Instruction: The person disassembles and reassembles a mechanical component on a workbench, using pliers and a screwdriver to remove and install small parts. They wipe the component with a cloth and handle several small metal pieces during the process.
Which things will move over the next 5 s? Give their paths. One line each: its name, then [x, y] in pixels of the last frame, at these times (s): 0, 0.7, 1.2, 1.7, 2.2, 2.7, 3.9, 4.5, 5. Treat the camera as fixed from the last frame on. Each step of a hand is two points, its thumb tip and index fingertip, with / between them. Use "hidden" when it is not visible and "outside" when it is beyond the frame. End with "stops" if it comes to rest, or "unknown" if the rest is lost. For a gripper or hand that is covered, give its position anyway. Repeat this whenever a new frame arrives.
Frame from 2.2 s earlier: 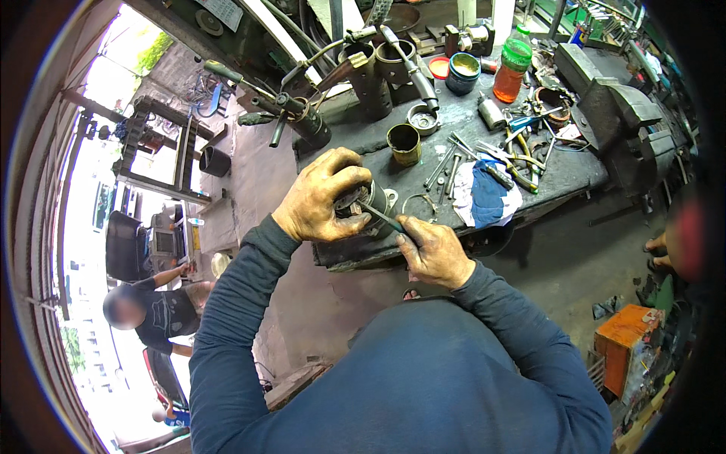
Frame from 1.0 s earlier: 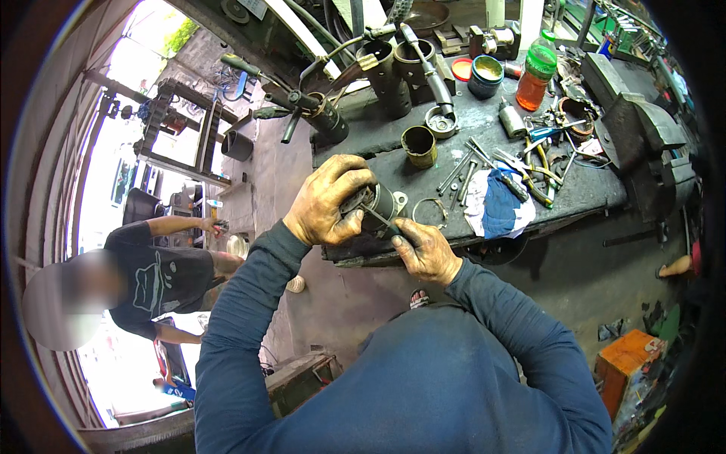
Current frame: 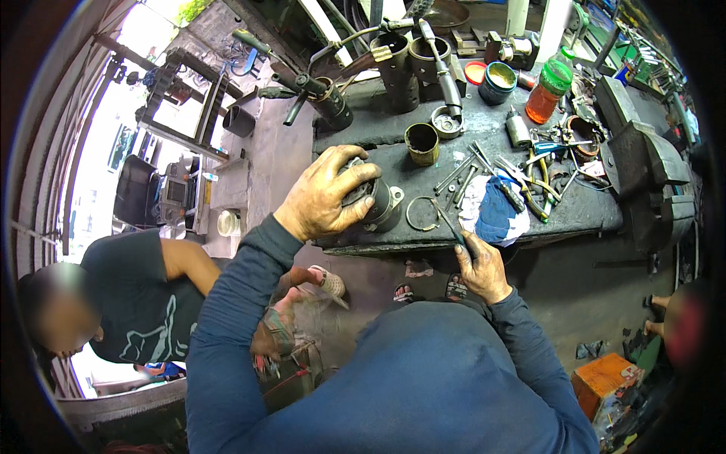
dark cylindrical starter motor: [372, 197] [357, 191] [355, 184] [353, 190] [335, 194] [337, 198] [357, 190] [364, 198] [361, 197]
teal-handled screwdriver: [455, 232] [514, 157] [503, 156] stops
yellow-handled long-nose pliers: [523, 186] [523, 186] [523, 186] [523, 186] [523, 186] [523, 186] [523, 186] [526, 180] [530, 209]
left hand: [370, 206]/[375, 171] [369, 209]/[333, 157] [381, 208]/[344, 156] [368, 221]/[325, 164] [274, 187]/[306, 166] [274, 195]/[294, 173] [323, 187]/[320, 145] [362, 200]/[358, 151] [286, 166]/[307, 138]
right hand: [457, 248]/[462, 233] [525, 172]/[524, 152] [374, 186]/[362, 159] [367, 211]/[372, 158] [335, 227]/[344, 173] [355, 215]/[361, 191] [433, 226]/[440, 211] [534, 197]/[535, 186] [527, 227]/[529, 217]

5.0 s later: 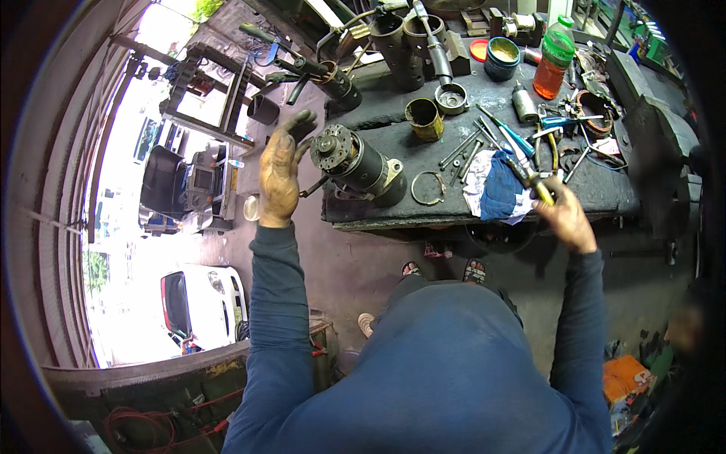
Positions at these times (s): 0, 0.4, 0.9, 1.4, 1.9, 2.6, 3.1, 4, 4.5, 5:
dark cylindrical starter motor: [355, 163] [355, 160] [356, 159] [355, 158] [354, 157] [343, 161] [369, 143] [353, 162] stops
yellow-handled long-nose pliers: [535, 182] [431, 179] [412, 175] [408, 173] [407, 173] [515, 198] [549, 162] hidden hidden hidden
left hand: [281, 135]/[305, 112] [288, 111]/[337, 102] [305, 110]/[346, 102] [301, 109]/[339, 103] [302, 110]/[338, 104] [358, 166]/[320, 138] [399, 140]/[346, 120] [441, 318]/[436, 326] [445, 319]/[445, 327] [447, 319]/[446, 328]
right hand: [534, 203]/[537, 192] [453, 215]/[449, 196] [454, 217]/[436, 189] [454, 213]/[432, 186] [454, 215]/[432, 186] [518, 238]/[514, 207] [542, 159]/[541, 136] [448, 158]/[436, 149] [444, 162]/[432, 153] [455, 166]/[444, 157]

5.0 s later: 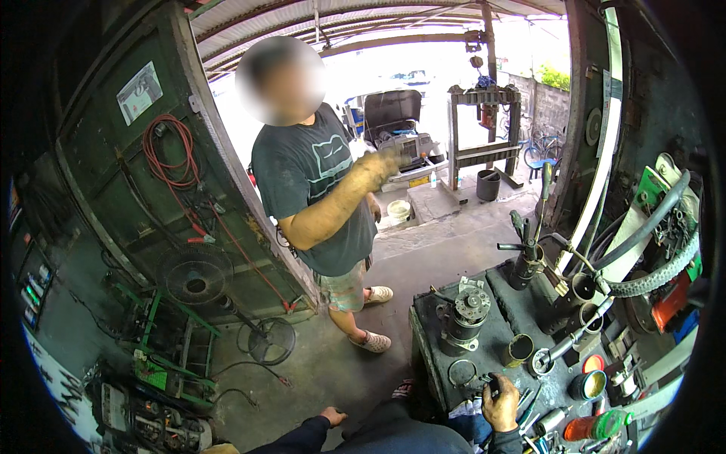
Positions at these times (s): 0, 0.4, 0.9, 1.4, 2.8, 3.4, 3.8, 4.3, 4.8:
yellow-handled long-nose pliers: hidden hidden hidden hidden [478, 407] [490, 353] [515, 412] [515, 434] [520, 437]
silver cast-metal end housing: [470, 285] [470, 285] [470, 285] [470, 285] hidden [442, 315] [442, 331] [432, 326] [432, 326]
left hand: [348, 415]/[339, 416] [343, 418]/[335, 424] [350, 416]/[342, 415] [347, 404]/[337, 400] [449, 343]/[473, 298] [445, 334]/[443, 302] [448, 341]/[439, 304] [409, 346]/[413, 317] [408, 341]/[411, 315]
right hand: [486, 387]/[492, 376] [479, 383]/[483, 372] [482, 390]/[485, 380] [478, 398]/[484, 385] [467, 409]/[479, 401] [481, 353]/[489, 345] [493, 420]/[504, 417] [492, 440]/[507, 439] outside

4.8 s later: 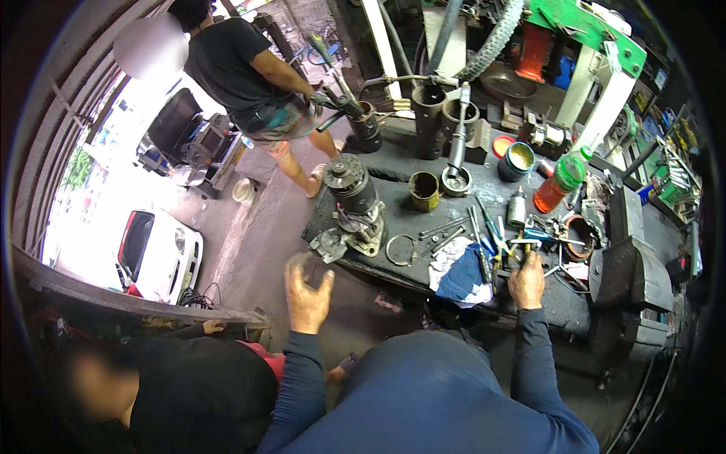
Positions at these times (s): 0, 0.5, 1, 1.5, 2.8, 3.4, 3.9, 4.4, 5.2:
yellow-handled long-nose pliers: [507, 246] [502, 251] [520, 241] [400, 260] [404, 204] [395, 197] stops
left hand: [331, 275]/[310, 255] [334, 251]/[316, 231] [371, 279]/[367, 261] [396, 244]/[413, 239] [327, 139]/[357, 147] [327, 135]/[357, 146] stops
right hand: [517, 268]/[527, 254] [495, 273]/[503, 266] [530, 261]/[529, 249] [413, 307]/[415, 272] [424, 248]/[418, 222] [430, 242]/[413, 215] [428, 247]/[414, 221] [431, 238]/[415, 214] [436, 237]/[419, 213]

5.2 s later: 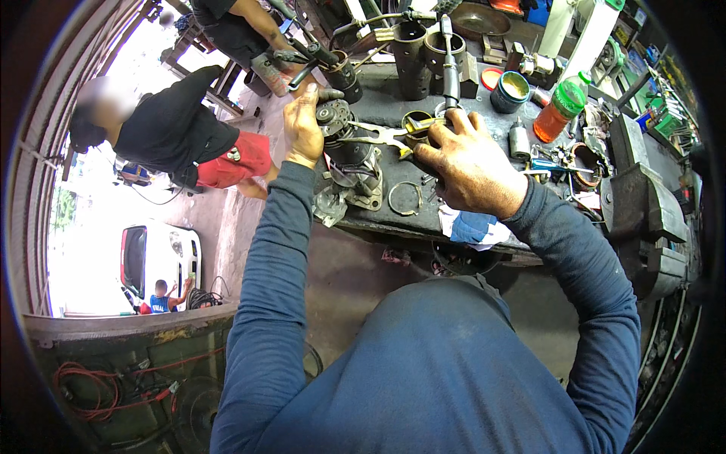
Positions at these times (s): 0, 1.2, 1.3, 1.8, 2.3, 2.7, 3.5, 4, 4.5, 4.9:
yellow-handled long-nose pliers: [392, 136] [450, 143] [457, 151] [485, 176] [504, 177] [506, 182] [502, 173] [504, 180] [518, 180] [398, 203]
silver cast-metal end housing: [329, 205] [329, 205] [329, 205] [329, 205] [332, 205] [376, 202] [407, 176] stops
left hand: [305, 85]/[338, 96] [341, 126]/[326, 96] [346, 135]/[322, 103] [333, 169]/[282, 121] [346, 217]/[322, 191] [388, 217]/[366, 200] [282, 118]/[297, 104] [296, 102]/[324, 97] [383, 209]/[374, 182] [372, 180]/[395, 186]
right hand: [445, 177]/[422, 154] [480, 197]/[468, 169] [481, 207]/[472, 178] [494, 222]/[491, 197] [505, 208]/[512, 190] [386, 217]/[386, 182] [495, 199]/[507, 178] [505, 202]/[513, 176] [507, 201]/[506, 187] [416, 244]/[425, 197]

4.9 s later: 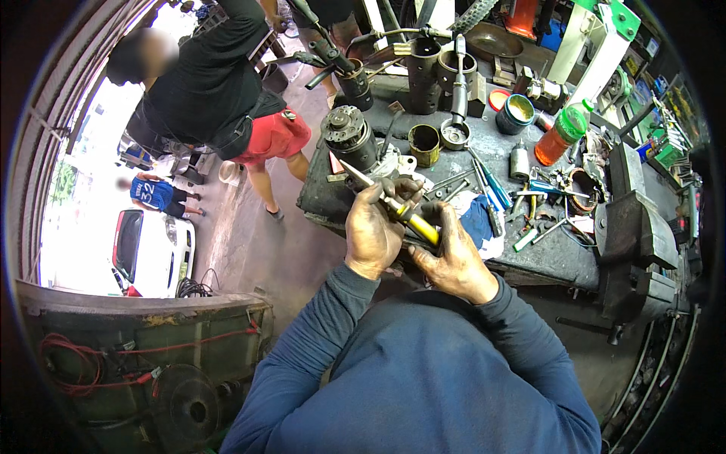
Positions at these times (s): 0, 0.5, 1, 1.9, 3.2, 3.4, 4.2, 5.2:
dark cylindrical starter motor: [355, 142] [355, 142] [358, 147] [361, 148] [354, 150] [356, 152] [364, 155] [362, 158]
yellow-handled long-nose pliers: [399, 208] [424, 170] [414, 156] [407, 147] [409, 124] [420, 161] [409, 163] [419, 173]
silver cast-metal end housing: [413, 182] [413, 182] [413, 182] [413, 182] [395, 130] [402, 133] stops
left hand: [376, 186]/[397, 194] [321, 117]/[321, 110] [325, 92]/[356, 106] [329, 90]/[356, 107] [369, 165]/[333, 147] [358, 172]/[325, 146] [324, 95]/[362, 105] [352, 117]/[356, 103]
right hand: [412, 251]/[424, 207] [441, 196]/[442, 180] [445, 195]/[434, 159] [438, 172]/[430, 154] [408, 149]/[412, 134] [419, 185]/[420, 164] [438, 191]/[435, 166] [455, 202]/[446, 176]

